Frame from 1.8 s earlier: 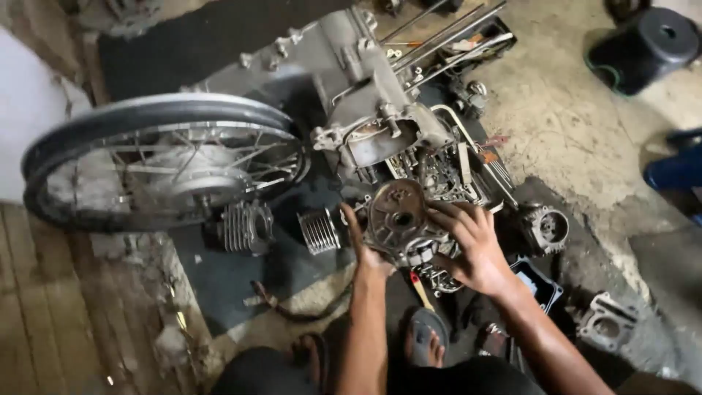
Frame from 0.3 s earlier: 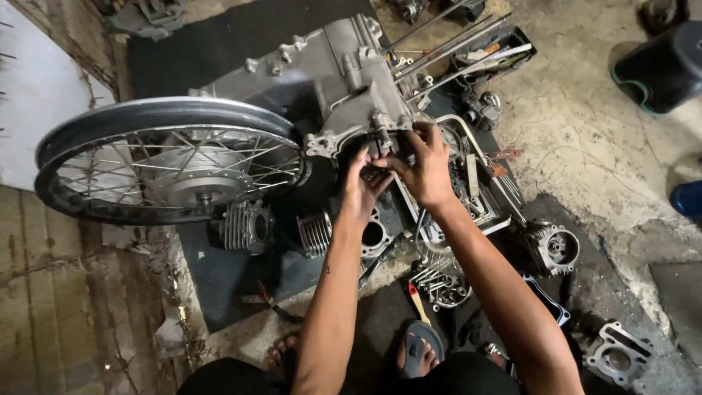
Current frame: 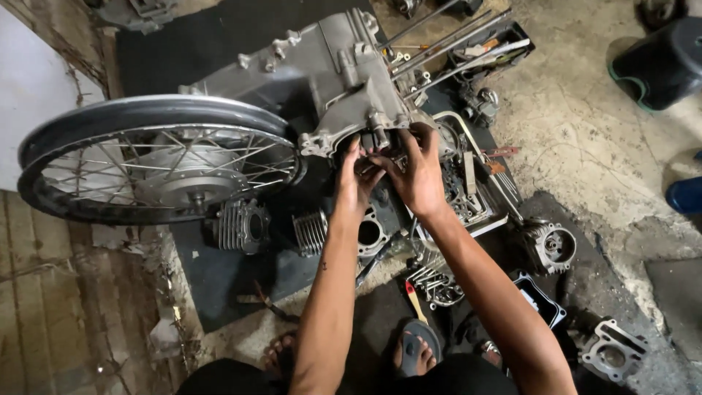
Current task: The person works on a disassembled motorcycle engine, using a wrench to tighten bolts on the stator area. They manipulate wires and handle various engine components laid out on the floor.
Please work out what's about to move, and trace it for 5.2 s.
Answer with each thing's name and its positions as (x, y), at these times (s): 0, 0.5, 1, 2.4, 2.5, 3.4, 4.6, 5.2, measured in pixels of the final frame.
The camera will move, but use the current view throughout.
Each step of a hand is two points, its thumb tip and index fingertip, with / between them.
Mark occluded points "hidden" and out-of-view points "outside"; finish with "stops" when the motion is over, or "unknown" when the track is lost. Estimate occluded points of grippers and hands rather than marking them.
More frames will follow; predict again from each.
left hand: (354, 145)/(360, 142) (341, 142)/(354, 140) (337, 138)/(346, 135) (340, 133)/(356, 139) (338, 137)/(355, 141) (341, 137)/(355, 140) (371, 118)/(374, 103) (366, 126)/(362, 102)
right hand: (372, 160)/(396, 131) (411, 159)/(416, 142) (410, 161)/(424, 133) (414, 153)/(421, 145) (411, 153)/(422, 150) (359, 143)/(403, 129) (371, 146)/(411, 127) (352, 146)/(414, 130)

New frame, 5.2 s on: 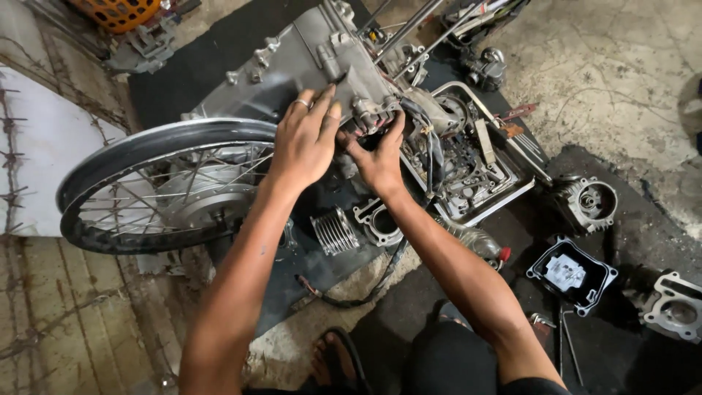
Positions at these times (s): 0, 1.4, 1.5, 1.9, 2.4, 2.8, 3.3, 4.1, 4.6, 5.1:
stator coil assembly with wiring: (371, 125) (366, 123) (367, 124) (369, 115) (375, 119) (381, 117) (386, 117) (385, 114) (382, 115) (373, 117)
left hand: (339, 111)/(334, 89) (339, 114)/(336, 86) (336, 114)/(335, 87) (333, 112)/(331, 84) (341, 124)/(335, 85) (330, 126)/(336, 86) (331, 126)/(336, 87) (327, 131)/(332, 90) (330, 136)/(333, 94) (333, 149)/(329, 93)
right hand: (338, 133)/(400, 106) (341, 130)/(398, 112) (340, 130)/(395, 113) (338, 124)/(398, 108) (347, 134)/(395, 116) (343, 130)/(397, 117) (342, 130)/(397, 117) (332, 129)/(398, 113) (331, 129)/(400, 114) (335, 129)/(402, 123)

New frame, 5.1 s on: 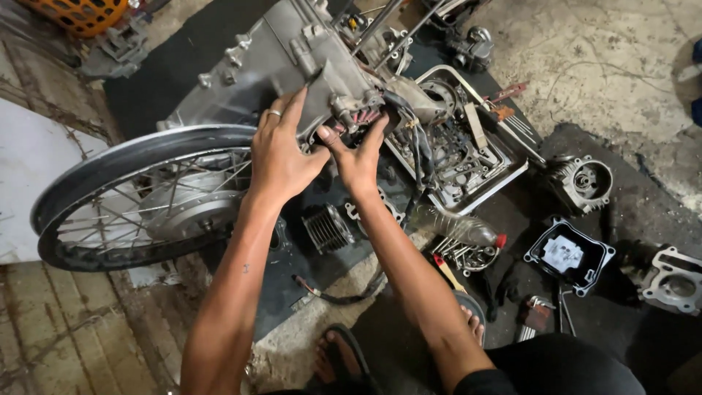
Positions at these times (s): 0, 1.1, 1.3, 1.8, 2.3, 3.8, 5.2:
stator coil assembly with wiring: (354, 120) (352, 122) (357, 119) (358, 121) (357, 121) (359, 134) (359, 134)
clear plastic bottle with red cap: (468, 232) (468, 232) (468, 232) (468, 232) (468, 232) (467, 222) (582, 214)
left hand: (318, 150)/(307, 91) (333, 143)/(294, 85) (333, 141)/(297, 83) (331, 142)/(301, 85) (331, 141)/(299, 87) (407, 125)/(368, 49) (539, 197)/(530, 171)
right hand: (318, 128)/(389, 114) (360, 120)/(374, 121) (364, 117)/(369, 122) (357, 121)/(359, 119) (358, 116)/(359, 117) (407, 218)/(409, 222) (607, 219)/(632, 205)

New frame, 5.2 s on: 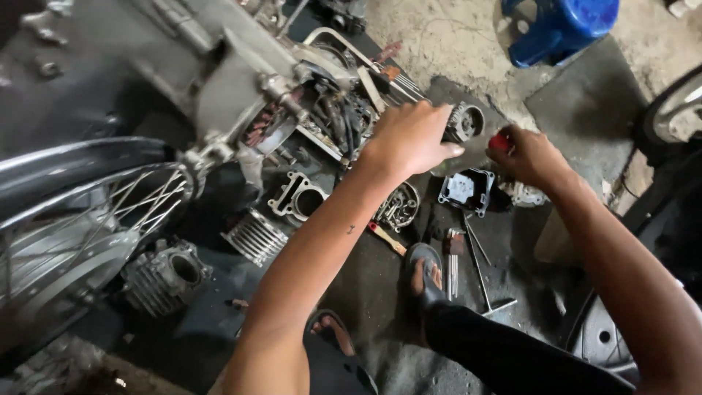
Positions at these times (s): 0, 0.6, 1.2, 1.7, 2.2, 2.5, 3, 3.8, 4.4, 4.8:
clear plastic bottle with red cap: (466, 154) (444, 142) (441, 156) (452, 152) stops
left hand: (454, 150)/(438, 126) (402, 174)/(382, 155) (393, 190)/(372, 172) (377, 214)/(363, 202) (367, 219)/(352, 208) (367, 219)/(351, 211) (369, 215)/(355, 210) (378, 221)/(370, 213) (376, 222)/(378, 208) (409, 198)/(394, 204)
right hand: (490, 154)/(502, 138) (469, 133)/(477, 117) (473, 145)/(499, 124) (417, 219)/(406, 197) (387, 227)/(381, 202) (382, 226)/(377, 206) (399, 198)/(395, 198) (399, 210)/(397, 199) (409, 213)/(404, 202) (410, 205)/(409, 200)

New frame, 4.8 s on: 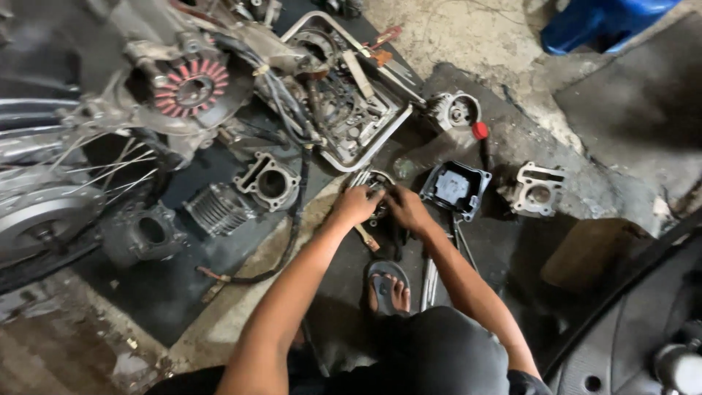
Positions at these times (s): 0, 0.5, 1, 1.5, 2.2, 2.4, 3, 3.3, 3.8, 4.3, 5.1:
T-handle socket wrench: (456, 247) (456, 247) (470, 274) (445, 232) (343, 190) (333, 190) (308, 200) (309, 182) (302, 154) (305, 152) (284, 164)
left hand: (381, 190)/(370, 195) (401, 194)/(400, 207) (406, 194)/(405, 201) (410, 171)/(416, 166) (307, 133)/(316, 133) (292, 131)/(305, 130) (206, 113)/(222, 117) (233, 84)/(244, 82) (234, 66)/(232, 62) (236, 67)/(233, 66) (286, 131)/(291, 143)
right hand: (384, 198)/(387, 194) (446, 240)/(455, 239) (464, 290)/(474, 290) (452, 272)/(444, 270) (387, 227)/(384, 226) (376, 226)/(373, 224) (402, 304)/(362, 232) (358, 244)/(354, 219) (337, 211)/(331, 197) (337, 207)/(329, 195) (329, 190)/(312, 194)

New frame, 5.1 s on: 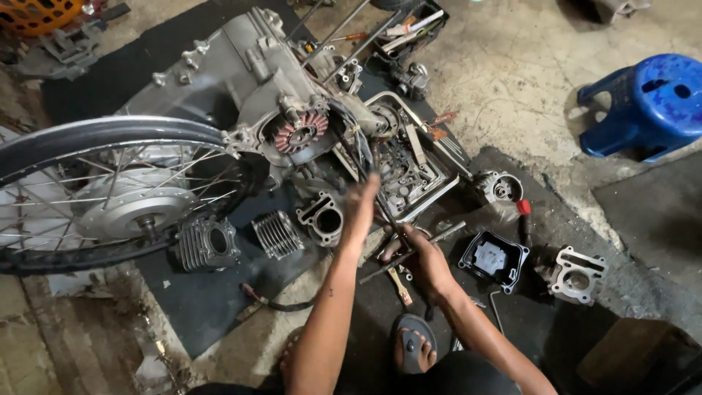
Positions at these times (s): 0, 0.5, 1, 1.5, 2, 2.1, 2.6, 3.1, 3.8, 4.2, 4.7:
left hand: (372, 177)/(369, 188) (374, 176)/(377, 192) (369, 176)/(372, 189) (370, 171)/(374, 176) (370, 166)/(371, 180) (370, 163)/(371, 177) (368, 161)/(370, 175) (371, 162)/(374, 167) stops
right hand: (407, 226)/(387, 229) (439, 251)/(447, 220) (400, 303)/(381, 273) (426, 275)/(415, 240) (432, 281)/(414, 264) (432, 290)/(416, 280) (436, 265)/(440, 218) (403, 299)/(387, 271) (401, 305)/(379, 275) (426, 288)/(405, 253) (403, 291)/(392, 263)

